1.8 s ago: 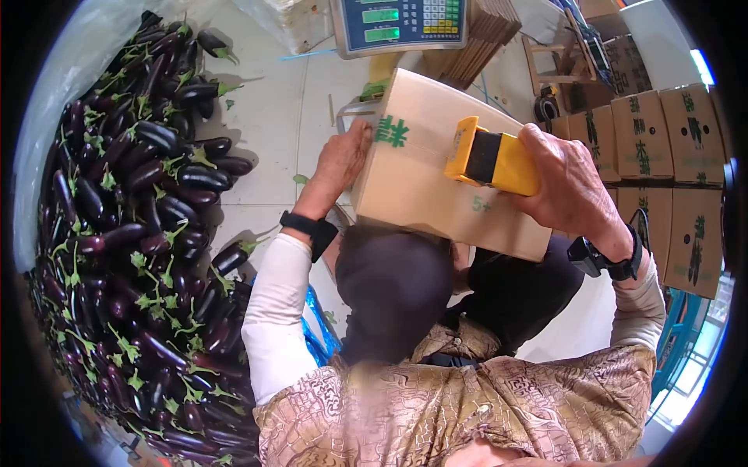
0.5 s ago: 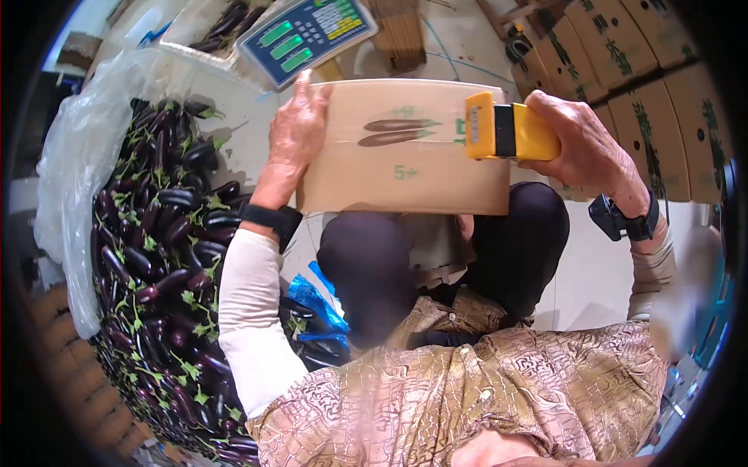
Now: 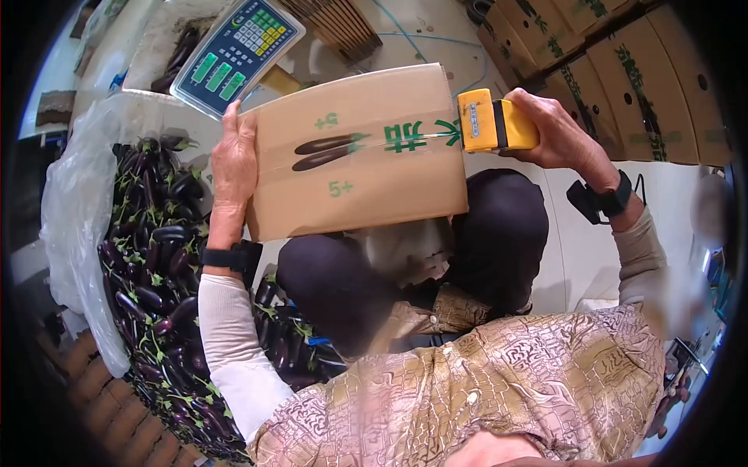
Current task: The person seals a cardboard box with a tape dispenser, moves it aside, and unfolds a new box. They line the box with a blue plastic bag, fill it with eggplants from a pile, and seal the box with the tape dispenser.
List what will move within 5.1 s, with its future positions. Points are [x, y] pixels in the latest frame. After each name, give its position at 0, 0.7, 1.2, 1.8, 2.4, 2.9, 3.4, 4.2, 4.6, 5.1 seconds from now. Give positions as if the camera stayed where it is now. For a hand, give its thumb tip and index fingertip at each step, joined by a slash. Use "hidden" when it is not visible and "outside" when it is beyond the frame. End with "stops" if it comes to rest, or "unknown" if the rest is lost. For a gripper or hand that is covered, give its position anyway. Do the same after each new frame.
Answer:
cardboard box: [354, 152] [347, 159] [344, 161] [341, 162] [342, 156] [341, 148] [329, 179] [314, 195] [346, 183] [356, 186]
yellow tape dispenser: [494, 124] [481, 137] [459, 140] [501, 152] [501, 152] [501, 152] hidden hidden hidden hidden
left hand: [251, 116]/[237, 99] [253, 113]/[242, 97] [246, 116]/[242, 99] [253, 110]/[244, 101] [243, 120]/[238, 99] [237, 131]/[226, 108] [220, 158]/[208, 134] [230, 174]/[232, 156] [272, 182]/[259, 152] [264, 200]/[269, 173]
right hand: [505, 150]/[511, 107] [495, 153]/[500, 126] [471, 152]/[471, 136] [460, 129]/[461, 142] [468, 141]/[472, 151] [562, 193]/[554, 178] [454, 107]/[451, 118] [484, 216]/[479, 164] [376, 298]/[369, 294] [411, 135]/[416, 147]

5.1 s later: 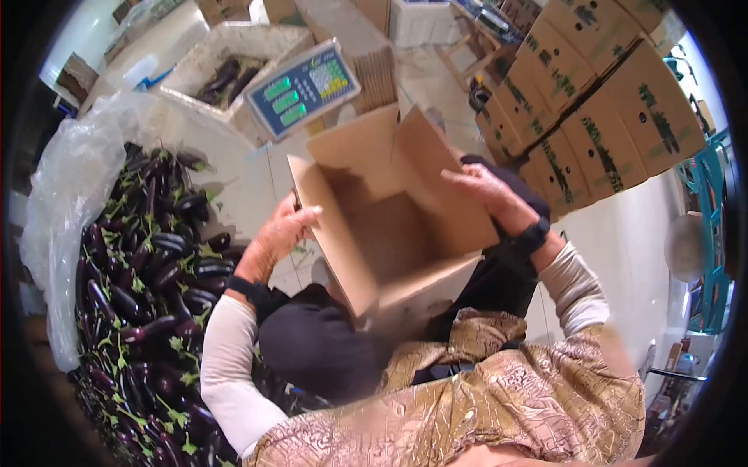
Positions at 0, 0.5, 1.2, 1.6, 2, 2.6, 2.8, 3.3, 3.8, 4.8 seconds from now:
cardboard box: [392, 216] [386, 223] [398, 217] [392, 233] [398, 238] stops
blue plastic bag: hidden hidden [325, 349] [319, 340] [245, 297] [439, 181] [469, 149] [443, 219] [433, 232] [453, 169]
left hand: [316, 208]/[317, 192] [316, 221]/[322, 213] [283, 339]/[286, 339] [341, 350]/[337, 351] [253, 288]/[247, 280] [348, 231]/[353, 217] [368, 197]/[375, 191] [441, 234]/[440, 172] [428, 214]/[431, 195] [321, 140]/[325, 144]
right hand: [445, 175]/[445, 187] [422, 194]/[441, 165] [438, 212]/[439, 200] [439, 217]/[443, 205] [394, 257]/[378, 261] [594, 122]/[575, 100] [629, 113]/[618, 119] [513, 166]/[479, 141] [428, 219]/[421, 218] [540, 169]/[530, 160]

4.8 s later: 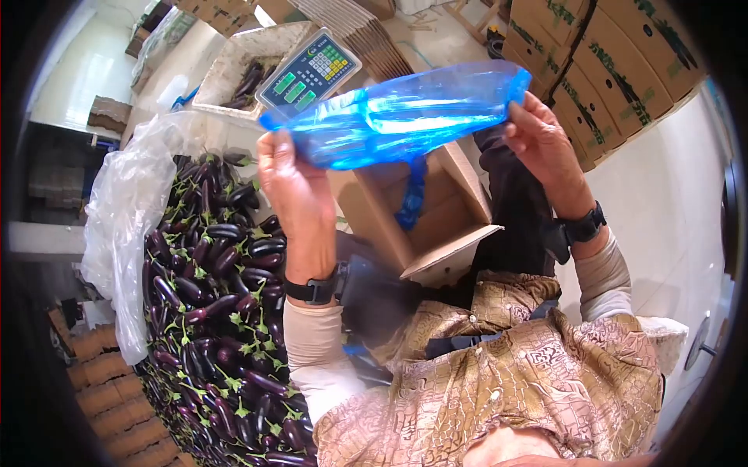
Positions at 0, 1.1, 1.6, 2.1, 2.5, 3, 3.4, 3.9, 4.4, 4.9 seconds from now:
blue plastic bag: [395, 120] [425, 181] [445, 190] [429, 181] [440, 212] [438, 176] [437, 209] [413, 234] [378, 216] [388, 167]
left hand: [281, 125]/[285, 127] [369, 86]/[363, 82] [427, 151]/[422, 145] [318, 152]/[326, 150] [337, 200]/[330, 179] [275, 199]/[282, 182] [266, 203]/[270, 196] [268, 196]/[277, 183] [278, 146]/[280, 141] [275, 187]/[274, 179]
right hand: [516, 101]/[505, 94] [429, 145]/[426, 144] [452, 131]/[433, 129] [519, 105]/[508, 106] [568, 138]/[566, 133] [610, 128]/[604, 123] [613, 160]/[613, 167] [547, 132]/[539, 117] [386, 243]/[389, 217] [428, 78]/[422, 77]

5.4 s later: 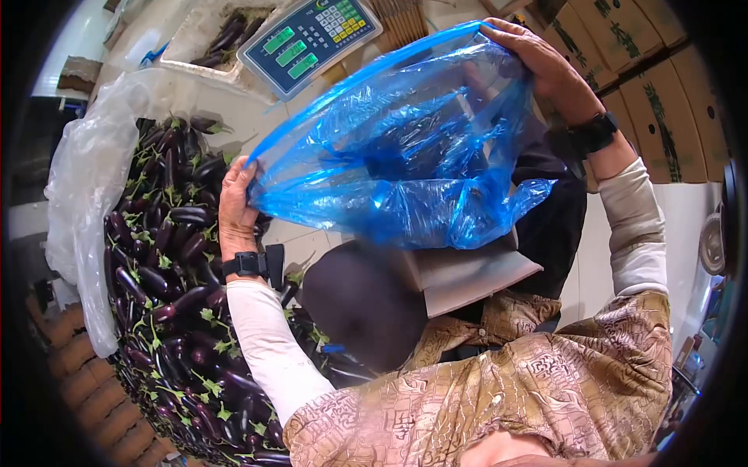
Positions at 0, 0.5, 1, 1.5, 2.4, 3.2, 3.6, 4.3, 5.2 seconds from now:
cardboard box: [432, 204] [432, 204] [432, 204] [432, 204] [432, 204] [435, 207] [427, 206] [424, 200] [418, 213]
blue plastic bag: [397, 152] [414, 168] [399, 165] [407, 181] [432, 187] [436, 190] [430, 194] [421, 189] [425, 208]
left hand: [251, 161]/[255, 156] [313, 190]/[317, 189] [298, 257]/[298, 251] [334, 305]/[285, 275] [426, 313]/[430, 302] [320, 233]/[318, 210] [370, 248]/[377, 234] [358, 243]/[362, 237] [369, 255]/[377, 238]
right hand: [486, 27]/[471, 30] [486, 96]/[486, 94] [505, 141]/[501, 123] [511, 186]/[495, 170] [534, 223]/[527, 216] [511, 195]/[495, 182] [489, 202]/[482, 185] [489, 223]/[485, 216] [511, 299]/[480, 232]

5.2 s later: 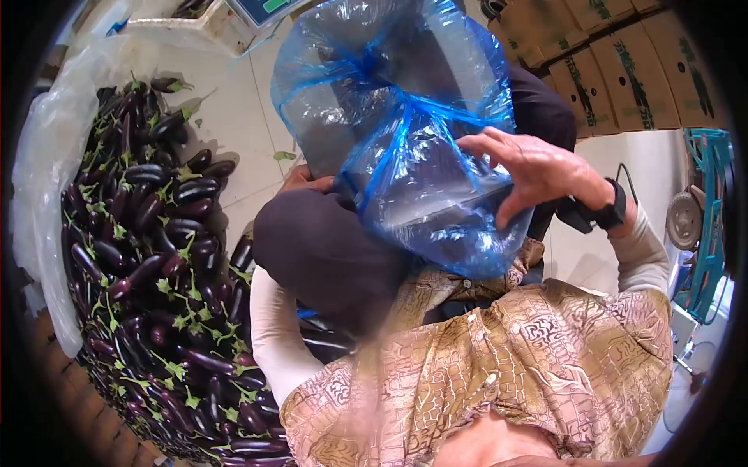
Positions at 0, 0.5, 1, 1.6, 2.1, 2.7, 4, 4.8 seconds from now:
blue plastic bag: [403, 123] [389, 118] [410, 113] [407, 121] [414, 101] [396, 92] [398, 101] [398, 101]
purple eggplant: [186, 228] [186, 228] [186, 228] [186, 228] [186, 228] [186, 228] [214, 177] [218, 104]
left hand: [340, 179]/[348, 164] [330, 187]/[340, 177] [343, 184]/[342, 174] [343, 192]/[334, 188] [309, 192]/[314, 190] [202, 211]/[209, 210] [235, 255]/[213, 212] [217, 120]/[257, 99]
right hand: [503, 221]/[465, 146] [475, 158]/[480, 117] [528, 157]/[520, 145] [397, 153]/[389, 151] [397, 138]/[385, 136] [393, 119]/[392, 113] [363, 74]/[343, 112] [324, 126]/[266, 100]

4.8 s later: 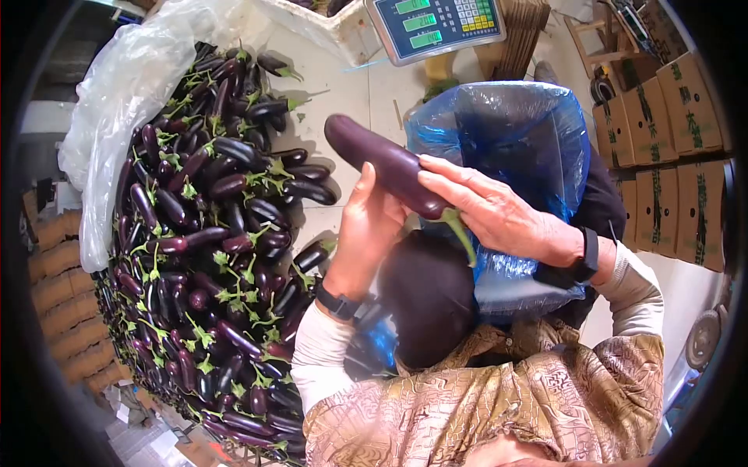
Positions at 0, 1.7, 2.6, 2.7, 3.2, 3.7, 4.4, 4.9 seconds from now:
purple eggplant: [388, 167] [508, 207] hidden hidden hidden hidden hidden hidden
dark purple eggplant: [310, 190] [310, 190] [310, 190] [302, 190] [336, 208] [342, 211] stops
purple eggplant: [307, 173] [307, 173] [307, 173] [307, 173] [307, 173] [310, 173] [335, 179] [528, 216]
left hand: [363, 163]/[402, 152] [388, 185]/[393, 166] [313, 197]/[303, 203] [313, 185]/[303, 196] [329, 188]/[312, 172] [320, 181]/[317, 167] [308, 246]/[264, 204] [493, 305]/[526, 267]
right hand: [462, 209]/[427, 174] [545, 249]/[536, 217] [468, 205]/[464, 188] [468, 207]/[465, 188] [455, 213]/[455, 192] [469, 209]/[474, 184] [472, 216]/[455, 200] [548, 163]/[500, 164]

